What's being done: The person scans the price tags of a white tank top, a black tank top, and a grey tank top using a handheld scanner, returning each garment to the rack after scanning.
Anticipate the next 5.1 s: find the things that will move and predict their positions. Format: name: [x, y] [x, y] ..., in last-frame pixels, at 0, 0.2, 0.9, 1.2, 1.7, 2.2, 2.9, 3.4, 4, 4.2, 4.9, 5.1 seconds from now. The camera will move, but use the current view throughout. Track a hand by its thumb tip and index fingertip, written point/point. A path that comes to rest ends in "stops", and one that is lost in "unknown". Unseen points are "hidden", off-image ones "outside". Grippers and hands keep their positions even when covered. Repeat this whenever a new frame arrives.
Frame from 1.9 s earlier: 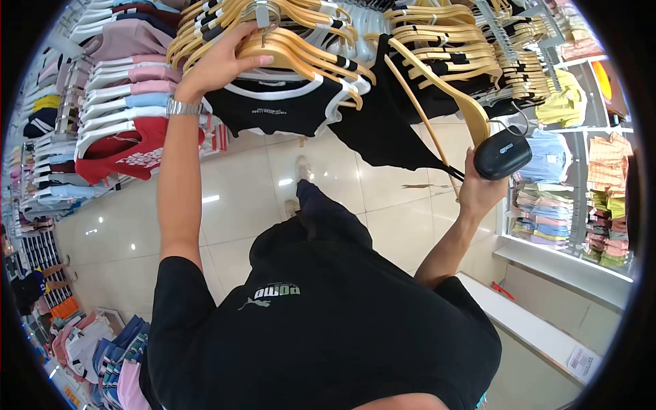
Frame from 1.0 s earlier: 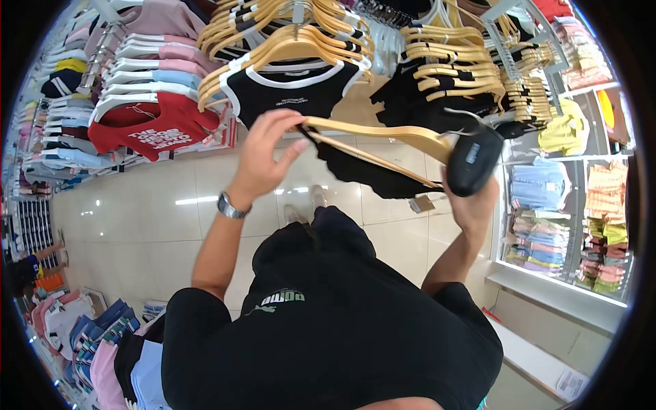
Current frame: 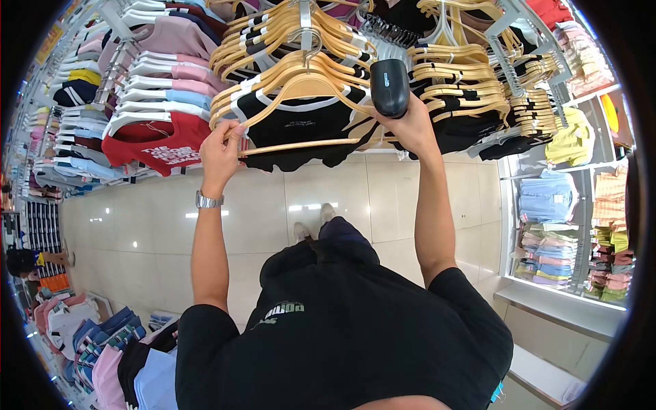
black handheld barcode scanner: [390, 89] [393, 94] [359, 150] [343, 141] [340, 147] [357, 191] [390, 255] [404, 255] [380, 283] [382, 281] [412, 266] [412, 265]
black tank top on wooden hanger: [304, 150] [301, 153] [301, 137] [297, 139] [296, 146] [305, 190] [318, 242] [321, 255] [319, 253] [319, 257] [326, 258] [326, 257]
left hand: [242, 125]/[239, 127] [243, 127]/[239, 128] [241, 135]/[241, 128] [240, 136]/[240, 124] [273, 162]/[266, 154] [281, 206]/[282, 201] [271, 265]/[277, 263] [258, 281]/[267, 277] [297, 303]/[299, 295] [293, 307]/[296, 294] [263, 305]/[259, 292] [262, 305]/[258, 292]
right hand: [374, 113]/[384, 100] [377, 115]/[383, 103] [354, 170]/[358, 145] [343, 160]/[341, 133] [334, 169]/[336, 159] [349, 212]/[347, 190] [378, 278]/[377, 246] [385, 273]/[391, 256] [375, 304]/[369, 285] [373, 301]/[373, 286] [399, 280]/[403, 265] [399, 279]/[403, 265]

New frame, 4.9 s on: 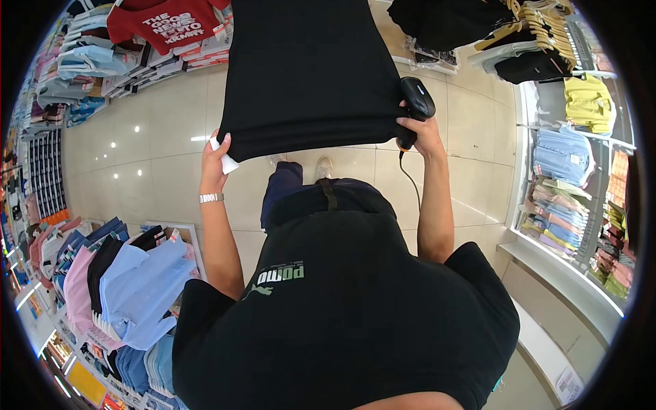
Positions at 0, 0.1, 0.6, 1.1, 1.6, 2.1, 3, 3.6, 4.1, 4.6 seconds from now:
black handheld barcode scanner: [415, 104] [415, 103] [382, 97] [367, 94] [347, 86] [305, 46] [274, 39] [264, 56] stops
black tank top on wooden hanger: [308, 72] [308, 72] [309, 63] [311, 61] [298, 41] outside outside outside outside [268, 1]
left hand: [229, 136]/[229, 126] [229, 137]/[228, 127] [254, 114]/[267, 107] [292, 104]/[286, 108] [283, 90]/[278, 94] [262, 43]/[265, 57] [247, 39]/[251, 39] [247, 30]/[252, 31] [248, 34]/[250, 35] [248, 37]/[250, 40]
right hand: [399, 120]/[404, 103] [399, 120]/[403, 103] [365, 119]/[368, 104] [353, 116]/[356, 105] [336, 107]/[343, 100] [286, 66]/[292, 65] [252, 61]/[263, 54] [252, 73]/[266, 74] [249, 74]/[262, 75] [248, 79]/[264, 81]

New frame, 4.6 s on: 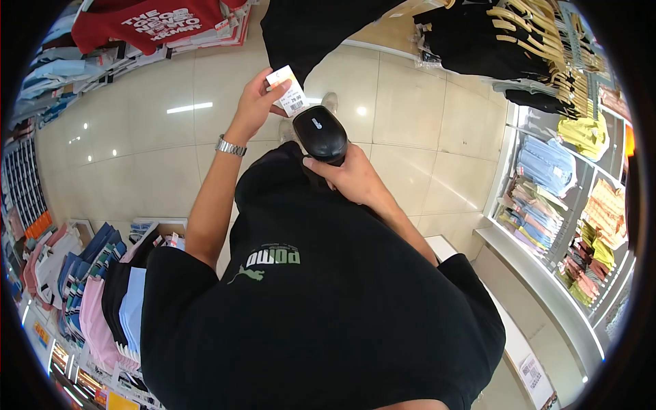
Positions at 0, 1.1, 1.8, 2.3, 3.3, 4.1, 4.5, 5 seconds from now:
black handheld barcode scanner: [321, 134] [368, 90] [451, 134] [470, 117] [313, 90] [454, 81] [537, 88] [558, 122]
black tank top on wooden hanger: [316, 27] [330, 33] [360, 108] [342, 85] [339, 17] outside [480, 28] [510, 60]
left hand: [288, 80]/[287, 77] [321, 138]/[331, 127] [331, 86]/[344, 93] [275, 76]/[291, 79] outside outside outside [490, 17]/[482, 4]
right hand: [309, 165]/[320, 158] [342, 114]/[351, 107] [397, 154]/[422, 136] [433, 122]/[452, 113] [311, 120]/[312, 94] [430, 86]/[438, 81] [518, 85]/[528, 77] [537, 116]/[544, 108]

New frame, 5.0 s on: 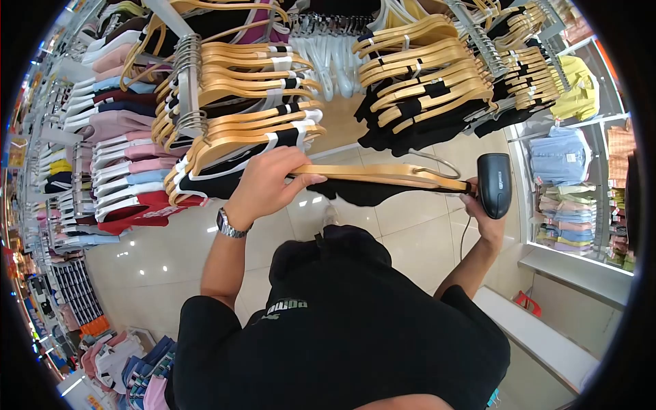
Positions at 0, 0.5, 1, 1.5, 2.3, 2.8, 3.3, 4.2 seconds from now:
black handheld barcode scanner: [494, 186] [524, 189] [456, 135] [362, 75] [301, 91] [298, 93] [298, 63] [267, 85]
black tank top on wooden hanger: [379, 187] [412, 156] [341, 135] [259, 119] [257, 131] [260, 129] [232, 114] [222, 119]
grey tank top on wooden hanger: [241, 105] [241, 105] [241, 105] [241, 105] [241, 105] [241, 105] [241, 105] [195, 113]
bunch of white-trimmed black tops on wooden hangers: [236, 143] [232, 150] [225, 164] [220, 162] [239, 157] [245, 160] [245, 156] [251, 162]
left hand: [318, 180]/[306, 170] [302, 133]/[297, 112] [295, 161]/[296, 152] [295, 170]/[295, 148] [212, 164]/[200, 120] [218, 164]/[203, 131] [221, 160]/[208, 130] [211, 163]/[201, 124]
right hand: [461, 200]/[470, 182] [494, 194]/[503, 182] [423, 153]/[433, 136] [336, 105]/[347, 92] [295, 120]/[299, 106] [292, 122]/[293, 107] [284, 88]/[287, 77] [266, 94]/[256, 72]

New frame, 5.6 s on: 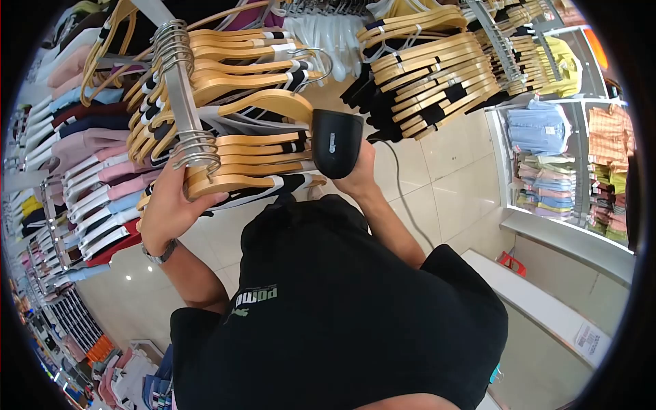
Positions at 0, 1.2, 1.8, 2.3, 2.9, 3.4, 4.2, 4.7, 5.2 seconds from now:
black handheld barcode scanner: [336, 143] [475, 214] [486, 266] [329, 206] [299, 175] [338, 168] [348, 236] [326, 254] [345, 265]
black tank top on wooden hanger: [251, 139] [271, 116] hidden hidden hidden hidden hidden hidden hidden
grey tank top on wooden hanger: [261, 115] [429, 198] [403, 264] [266, 288] [258, 266] [266, 262] [266, 240] [268, 258] [282, 264]
bunch of white-trimmed black tops on wooden hangers: [236, 172] [238, 148] [233, 136] stops
left hand: [221, 199]/[206, 151] [228, 175]/[203, 129] [342, 288]/[328, 268] [205, 265]/[200, 256] [168, 287]/[196, 230] [248, 237]/[247, 221] [267, 268]/[271, 245] [252, 278]/[263, 261] [258, 282]/[263, 270]
right hand: [314, 154]/[324, 131] [451, 212]/[463, 206] [453, 260]/[466, 245] [322, 247]/[323, 212] [303, 221]/[300, 194] [321, 201]/[326, 183] [342, 252]/[338, 234] [325, 269]/[314, 254] [342, 283]/[332, 262]

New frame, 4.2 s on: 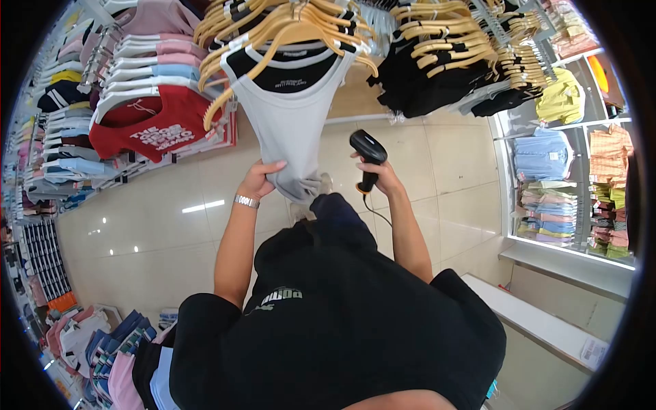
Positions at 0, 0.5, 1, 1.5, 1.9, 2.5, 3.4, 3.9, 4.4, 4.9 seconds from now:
black handheld barcode scanner: [368, 154] [347, 153] [363, 174] [375, 182] [376, 197] [391, 217] [419, 196] [405, 213] [402, 198] [404, 187]
grey tank top on wooden hanger: [290, 128] [289, 140] [300, 153] [301, 154] [306, 173] [314, 182] [321, 192] [322, 189] [324, 181] [324, 166]
left hand: [281, 163]/[289, 150] [259, 176]/[275, 165] [263, 185]/[271, 181] [256, 193]/[263, 195] [265, 217]/[275, 220] [281, 247]/[286, 240] [245, 250]/[250, 245] [269, 248]/[268, 237] [276, 241]/[278, 221] [265, 202]/[278, 193]
right hand: [360, 169]/[357, 152] [343, 170]/[334, 153] [358, 195]/[349, 172] [368, 201]/[361, 176] [374, 221]/[361, 195] [387, 239]/[375, 214] [416, 209]/[406, 192] [403, 224]/[391, 208] [400, 215]/[384, 191] [404, 197]/[387, 176]

